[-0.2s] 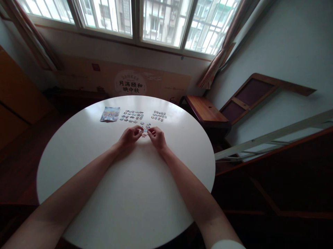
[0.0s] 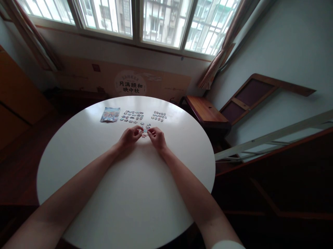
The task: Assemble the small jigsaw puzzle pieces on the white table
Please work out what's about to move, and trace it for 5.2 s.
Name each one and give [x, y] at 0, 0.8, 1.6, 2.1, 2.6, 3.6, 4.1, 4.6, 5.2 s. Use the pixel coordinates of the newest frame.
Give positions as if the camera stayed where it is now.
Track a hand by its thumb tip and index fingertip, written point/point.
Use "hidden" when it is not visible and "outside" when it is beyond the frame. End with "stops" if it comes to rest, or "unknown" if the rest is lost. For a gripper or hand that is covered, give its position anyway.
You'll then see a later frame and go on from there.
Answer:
small jigsaw piece: [147, 131] [163, 129] [165, 123] stops
right hand: [148, 132]/[147, 132] [166, 128]/[165, 129] [160, 128]/[164, 124] [162, 125]/[164, 123] [160, 126]/[159, 125] [144, 136]/[147, 134] [145, 136]/[146, 134] [152, 127]/[151, 132] [148, 129]/[147, 133]

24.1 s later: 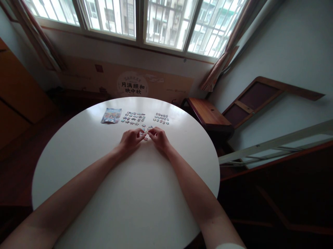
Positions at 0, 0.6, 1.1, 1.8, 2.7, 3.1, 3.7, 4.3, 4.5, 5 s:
small jigsaw piece: [144, 132] [145, 133] [145, 132] [134, 126] [123, 127] [124, 127] [121, 126] stops
left hand: [146, 135]/[144, 133] [146, 135]/[143, 135] [146, 135]/[143, 136] [136, 127]/[132, 128] [123, 128]/[123, 128] [123, 127]/[123, 128] [122, 127]/[123, 126] [124, 128]/[123, 126] [124, 128]/[123, 126] [136, 132]/[138, 129]

